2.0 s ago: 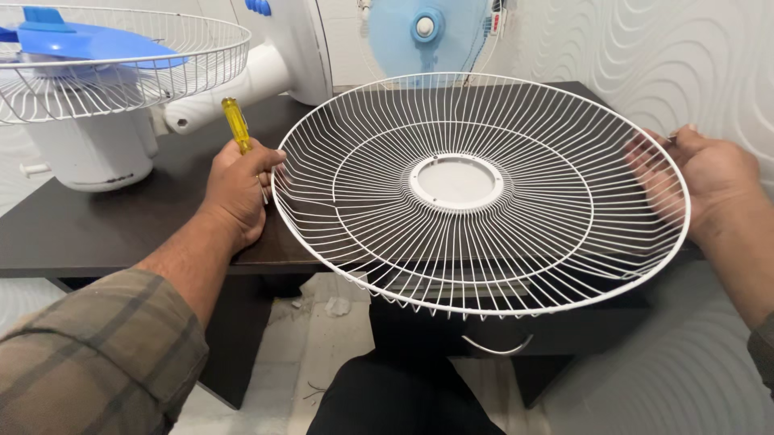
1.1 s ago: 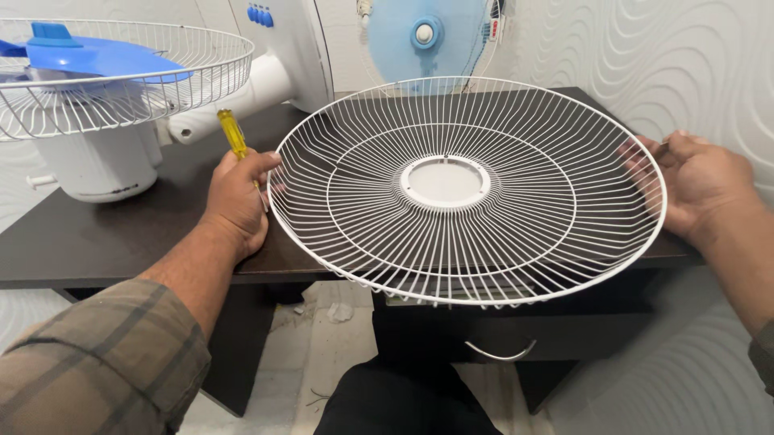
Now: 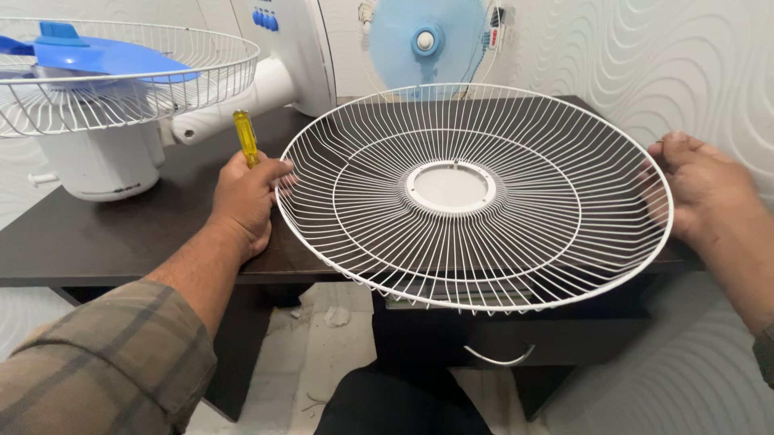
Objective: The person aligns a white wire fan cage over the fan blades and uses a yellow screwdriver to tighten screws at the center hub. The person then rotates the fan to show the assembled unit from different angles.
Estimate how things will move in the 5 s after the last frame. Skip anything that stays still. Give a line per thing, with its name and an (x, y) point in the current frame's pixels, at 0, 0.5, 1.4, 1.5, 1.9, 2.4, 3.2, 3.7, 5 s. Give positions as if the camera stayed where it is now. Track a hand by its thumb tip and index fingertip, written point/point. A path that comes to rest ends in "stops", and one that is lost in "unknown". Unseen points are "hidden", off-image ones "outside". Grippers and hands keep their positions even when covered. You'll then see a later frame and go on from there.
left hand: (286, 162)/(272, 162) (283, 166)/(269, 161) (277, 164)/(259, 151) (282, 163)/(263, 149) (285, 160)/(265, 152) (274, 168)/(263, 158) (272, 166)/(262, 157) (273, 164)/(259, 156) (276, 163)/(265, 158)
right hand: (679, 135)/(661, 148) (536, 133)/(536, 129) (541, 188)/(479, 190) (539, 189)/(480, 190) (513, 195)/(481, 191) (485, 184)/(485, 184) (482, 196)/(476, 188) (488, 194)/(476, 186) (475, 199)/(497, 197)

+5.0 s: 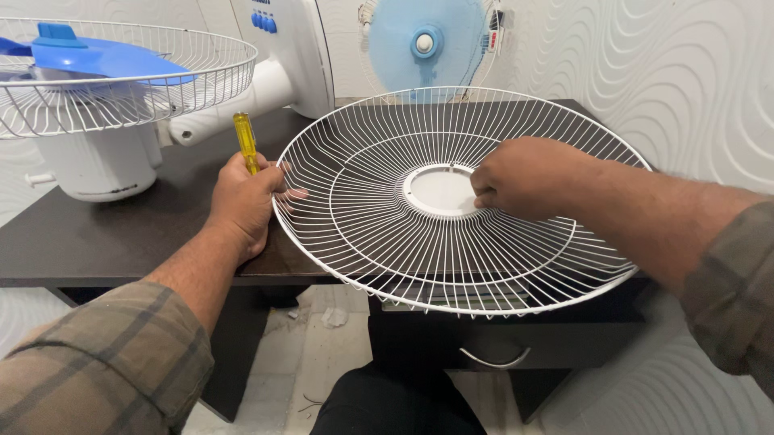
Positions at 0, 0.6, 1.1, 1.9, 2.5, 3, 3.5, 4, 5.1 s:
right hand: (475, 207)/(496, 206) (469, 205)/(498, 204) (478, 195)/(496, 206) (485, 207)/(482, 199) (490, 207)/(483, 199) (490, 204)/(482, 197) (487, 203)/(487, 200) (486, 206)/(493, 200) (473, 203)/(492, 204)

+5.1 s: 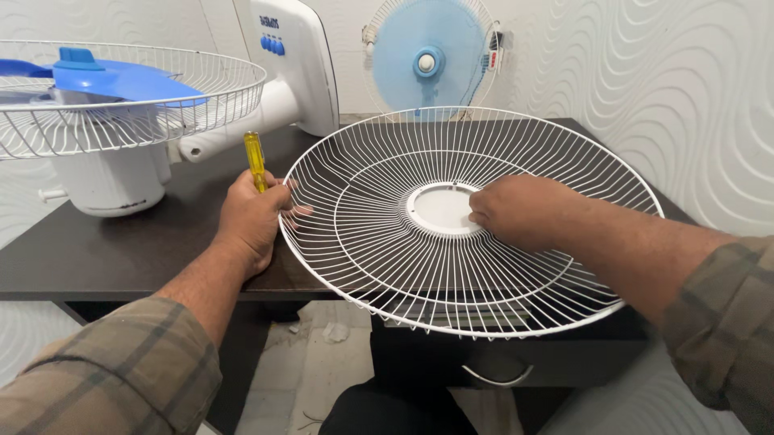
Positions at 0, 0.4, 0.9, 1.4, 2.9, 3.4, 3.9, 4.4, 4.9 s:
right hand: (474, 220)/(493, 221) (473, 222)/(499, 225) (463, 213)/(492, 231) (480, 174)/(509, 217) (484, 223)/(492, 218) (480, 224)/(501, 221) (472, 214)/(504, 228) (472, 217)/(501, 228) (471, 226)/(507, 232)

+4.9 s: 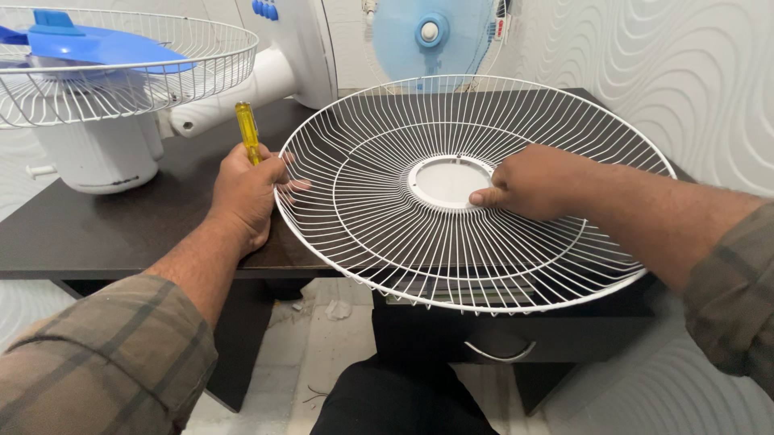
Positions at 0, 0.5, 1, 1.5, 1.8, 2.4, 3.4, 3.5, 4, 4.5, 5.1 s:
yellow screwdriver: (249, 135) (246, 138) (249, 137) (245, 133) (232, 134) (235, 134) (240, 137) (239, 134) (243, 139) stops
small metal screw: (485, 192) (485, 192) (485, 192) (485, 192) (485, 192) (485, 192) (485, 192) (485, 192) (485, 192) (485, 192) (480, 223)
left hand: (284, 171)/(273, 158) (283, 168)/(272, 158) (284, 163)/(274, 159) (273, 161)/(267, 160) (269, 159)/(260, 154) (271, 156)/(267, 159) (278, 162)/(263, 162) (276, 162)/(264, 159) (281, 165)/(267, 165) stops
right hand: (471, 200)/(509, 206) (578, 90)/(588, 136) (733, 102)/(658, 129) (681, 120)/(652, 136) (687, 114)/(652, 134) (709, 114)/(650, 135) (682, 120)/(648, 138) (685, 117)/(648, 137) (678, 121)/(651, 138) (666, 118)/(662, 128) (484, 232)/(478, 215)

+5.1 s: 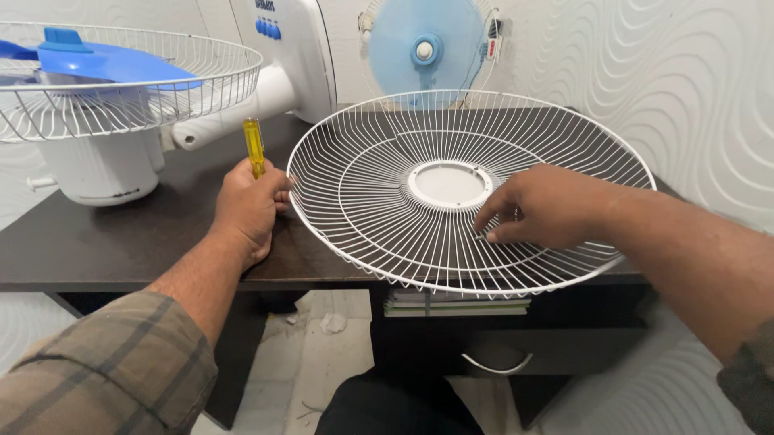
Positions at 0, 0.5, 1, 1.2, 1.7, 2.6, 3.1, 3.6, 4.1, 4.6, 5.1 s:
left hand: (290, 177)/(276, 177) (288, 175)/(275, 177) (286, 172)/(276, 180) (288, 169)/(280, 174) (274, 158)/(274, 170) (294, 175)/(277, 176) stops
right hand: (484, 244)/(478, 227) (477, 231)/(484, 226) (686, 124)/(702, 114) (692, 154)/(682, 150) (707, 162)/(677, 167) (696, 161)/(665, 169) (697, 155)/(669, 166) (696, 158)/(668, 170) (703, 156)/(677, 169) (674, 159)/(673, 160) (543, 137)/(549, 133)

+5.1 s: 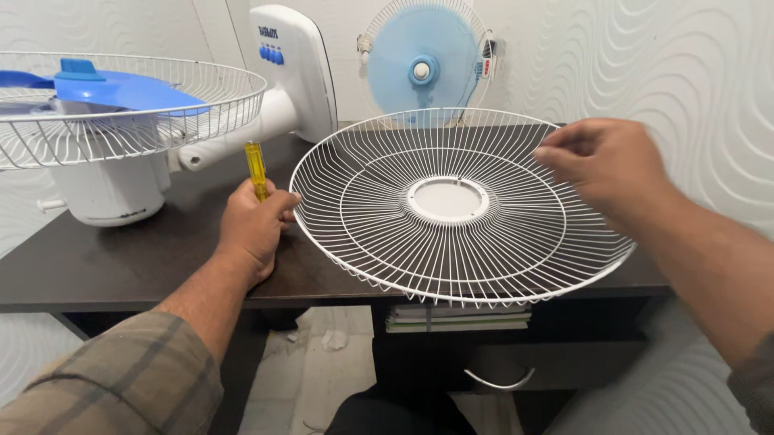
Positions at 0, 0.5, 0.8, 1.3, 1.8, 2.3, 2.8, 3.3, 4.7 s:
right hand: (540, 155)/(546, 150) (485, 208)/(482, 201) (486, 204)/(484, 198) (476, 217)/(472, 206) (477, 216)/(473, 206) (477, 215)/(470, 208) (477, 212)/(477, 207) (476, 211)/(480, 209) (517, 182)/(522, 178)

